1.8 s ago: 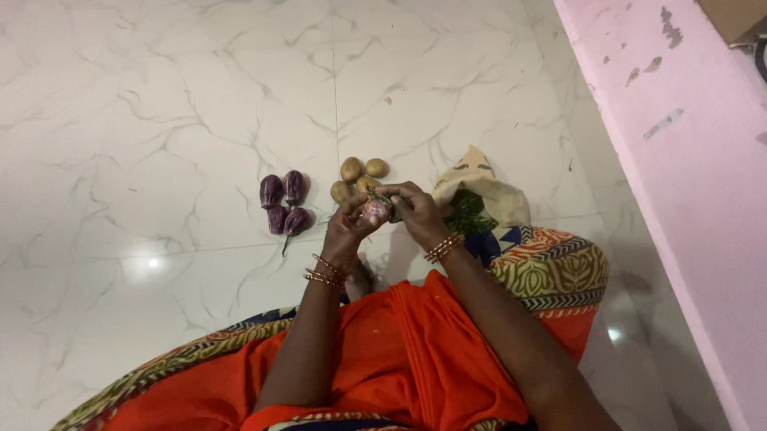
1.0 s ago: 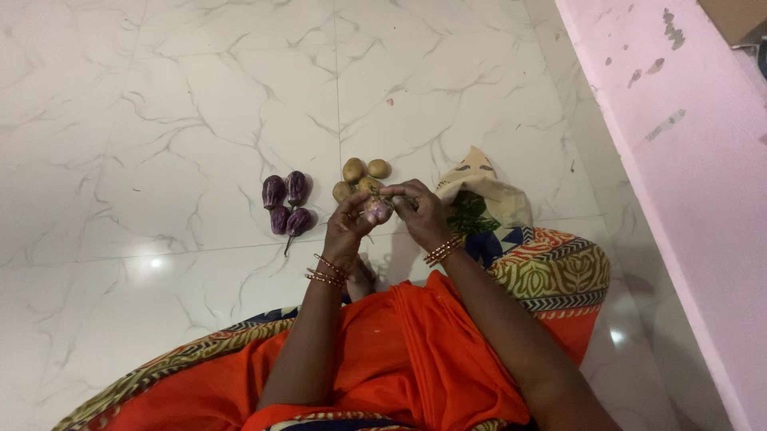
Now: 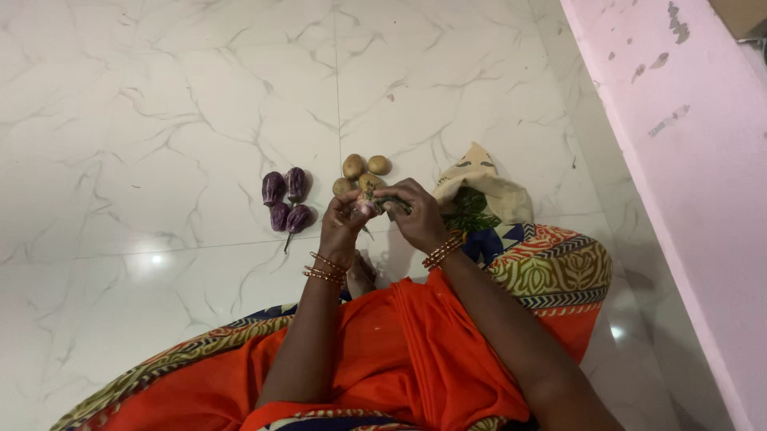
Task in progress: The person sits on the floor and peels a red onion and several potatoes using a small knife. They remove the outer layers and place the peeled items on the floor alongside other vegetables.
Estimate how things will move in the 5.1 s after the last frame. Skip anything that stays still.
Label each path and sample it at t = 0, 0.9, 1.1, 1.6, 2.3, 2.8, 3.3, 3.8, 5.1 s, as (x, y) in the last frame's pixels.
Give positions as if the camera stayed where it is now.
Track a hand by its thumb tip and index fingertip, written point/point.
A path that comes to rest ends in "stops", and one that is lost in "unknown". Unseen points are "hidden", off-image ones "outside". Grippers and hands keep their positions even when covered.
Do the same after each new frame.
red onion: (364, 206) (366, 203) (379, 210) (367, 206) (377, 206) (380, 206) (383, 206) (378, 205) (369, 205)
small green patterned cloth: (386, 204) (385, 204) (394, 200) (389, 205) (396, 201) (399, 200) (400, 196) (398, 195) (382, 206)
left hand: (368, 210)/(360, 191) (367, 211)/(357, 188) (378, 216)/(372, 194) (370, 213)/(361, 191) (371, 208)/(370, 192) (361, 201)/(378, 195) (368, 199)/(385, 202) (364, 196)/(381, 195) (365, 199)/(369, 198)
right hand: (384, 206)/(377, 193) (386, 205)/(376, 195) (393, 199)/(382, 193) (385, 207)/(377, 194) (397, 199)/(384, 187) (399, 198)/(386, 184) (394, 195)/(382, 182) (394, 195)/(384, 184) (385, 208)/(373, 196)

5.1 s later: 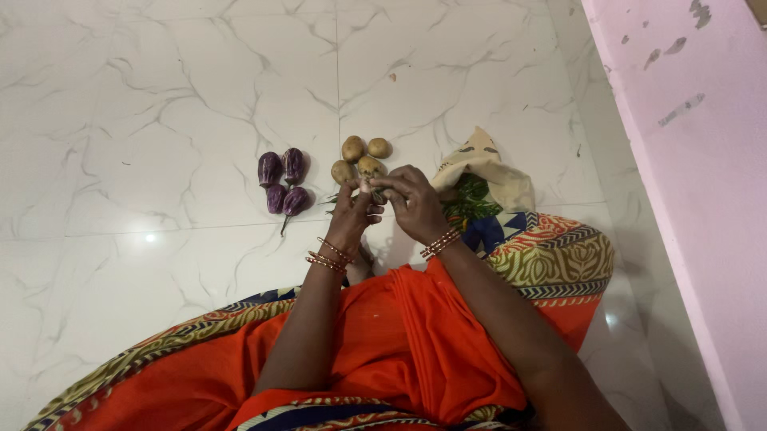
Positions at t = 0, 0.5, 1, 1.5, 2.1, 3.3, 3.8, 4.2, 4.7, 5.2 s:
red onion: (369, 190) (389, 203) (373, 188) (359, 184) (383, 199) (362, 185) (382, 200) (383, 195) (354, 179) (355, 182)
left hand: (366, 184)/(370, 183) (390, 207)/(379, 182) (370, 193)/(364, 173) (368, 191)/(352, 172) (384, 207)/(374, 181) (371, 194)/(355, 171) (385, 211)/(375, 179) (384, 210)/(372, 175) (356, 190)/(341, 164) (364, 192)/(348, 168)
right hand: (386, 193)/(374, 181) (400, 187)/(382, 186) (393, 183)/(386, 167) (380, 195)/(371, 184) (395, 179)/(384, 179) (383, 198)/(378, 184) (394, 184)/(378, 184) (398, 178)/(388, 175) (377, 199)/(376, 180) (380, 198)/(371, 190)

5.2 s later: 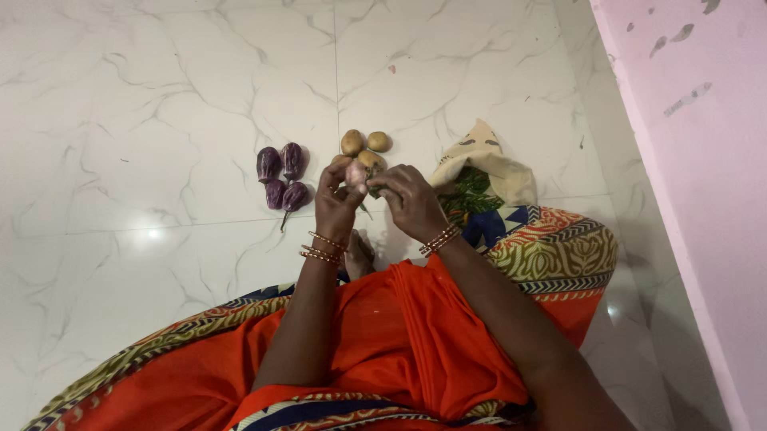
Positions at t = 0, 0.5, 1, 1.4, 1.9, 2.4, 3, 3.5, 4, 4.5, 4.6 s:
red onion: (357, 176) (383, 198) (390, 197) (384, 183) (387, 185) (353, 176) (334, 151) (404, 146) (347, 97) (324, 96) (323, 95)
small green patterned cloth: (376, 189) (381, 188) (403, 184) (406, 181) (407, 182) (402, 175) (469, 148) (489, 131) stops
left hand: (366, 186)/(350, 162) (391, 211)/(378, 170) (387, 208)/(379, 169) (370, 186)/(374, 166) (373, 184)/(379, 169) (327, 170)/(346, 163) (343, 154)/(327, 141) (408, 153)/(400, 136) (351, 111)/(343, 95) (325, 111)/(321, 96) (322, 110)/(315, 91)
right hand: (382, 192)/(373, 184) (402, 185)/(374, 182) (403, 177)/(393, 173) (403, 175)/(393, 163) (406, 179)/(397, 164) (403, 174)/(400, 155) (475, 155)/(479, 130) (495, 137)/(500, 121) stops

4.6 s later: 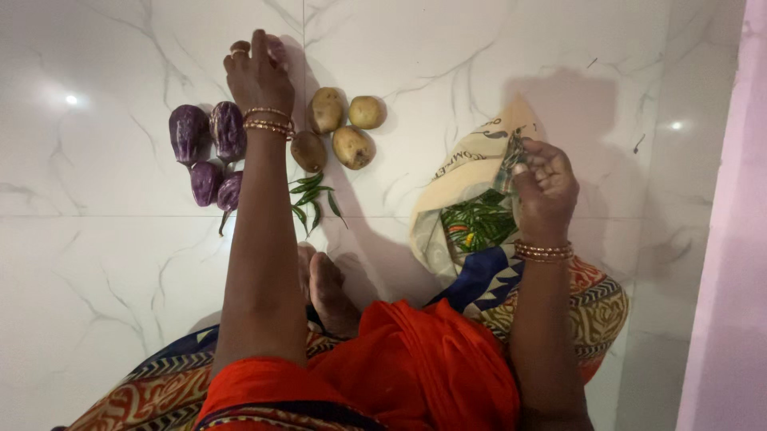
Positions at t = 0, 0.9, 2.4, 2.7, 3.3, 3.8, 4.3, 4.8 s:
red onion: (272, 50) (298, 97) stops
small green patterned cloth: (511, 164) (643, 222) hidden hidden hidden hidden hidden hidden
beige printed bag of chillies: (476, 199) (520, 194) (536, 221) (542, 218) (529, 211) (518, 213) stops
left hand: (272, 67)/(260, 38) (458, 241)/(461, 219) (470, 284)/(472, 246) (480, 278)/(470, 235) (475, 280)/(467, 242) (466, 236)/(452, 200) (465, 243)/(461, 207) (463, 256)/(467, 221)
right hand: (516, 171)/(525, 145) (654, 220)/(671, 206) (564, 255)/(568, 241) (582, 207)/(603, 176) (521, 258)/(528, 247) (540, 178)/(543, 179) (499, 161)/(505, 156) (500, 147)/(511, 140)

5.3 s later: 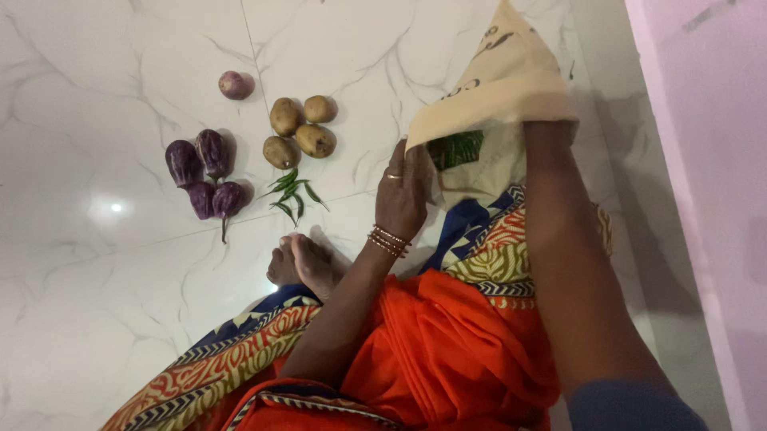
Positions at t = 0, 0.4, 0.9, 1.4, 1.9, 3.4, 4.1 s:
small green patterned cloth: hidden hidden hidden hidden (254, 204) (227, 193) (228, 183)
large yellow potato: hidden hidden (482, 155) (385, 142) (232, 201) (249, 184) (238, 189)
beige printed bag of chillies: (494, 110) (476, 125) (478, 128) (411, 154) stops
left hand: (414, 180)/(408, 142) (409, 201)/(409, 152) (421, 190)/(413, 149) (317, 142)/(333, 132) (208, 209)/(231, 189) (206, 183)/(234, 160) (186, 193)/(218, 159)
right hand: (500, 72)/(520, 60) (481, 216)/(492, 188) (477, 155)/(485, 156) (397, 136)/(395, 127) (235, 201)/(229, 165) (249, 187)/(215, 178) (252, 178)/(224, 171)

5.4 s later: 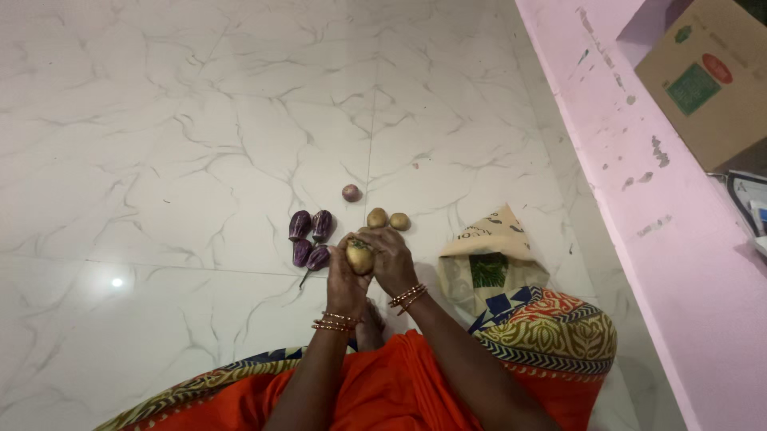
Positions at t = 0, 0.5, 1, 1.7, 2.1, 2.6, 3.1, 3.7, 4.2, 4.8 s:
small green patterned cloth: (361, 244) (351, 255) (345, 257) (349, 251) (358, 247) (346, 254) (363, 241) (351, 251) (343, 254) (359, 246)
large yellow potato: (360, 256) (350, 252) (342, 249) (344, 251) (357, 256) (340, 249) (357, 256) (343, 256) (339, 252) (350, 257)
left hand: (325, 247)/(353, 233) (318, 246)/(344, 232) (309, 246)/(334, 231) (308, 244)/(336, 232) (322, 244)/(351, 233) (305, 245)/(331, 231) (322, 243)/(352, 237) (312, 243)/(338, 242) (315, 245)/(340, 243) (328, 242)/(354, 245)
right hand: (372, 244)/(359, 234) (370, 251)/(351, 240) (364, 257)/(344, 248) (367, 253)/(348, 243) (373, 247)/(357, 237) (366, 256)/(345, 245) (374, 241)/(363, 229) (370, 255)/(349, 239) (364, 257)/(342, 247) (371, 246)/(355, 234)

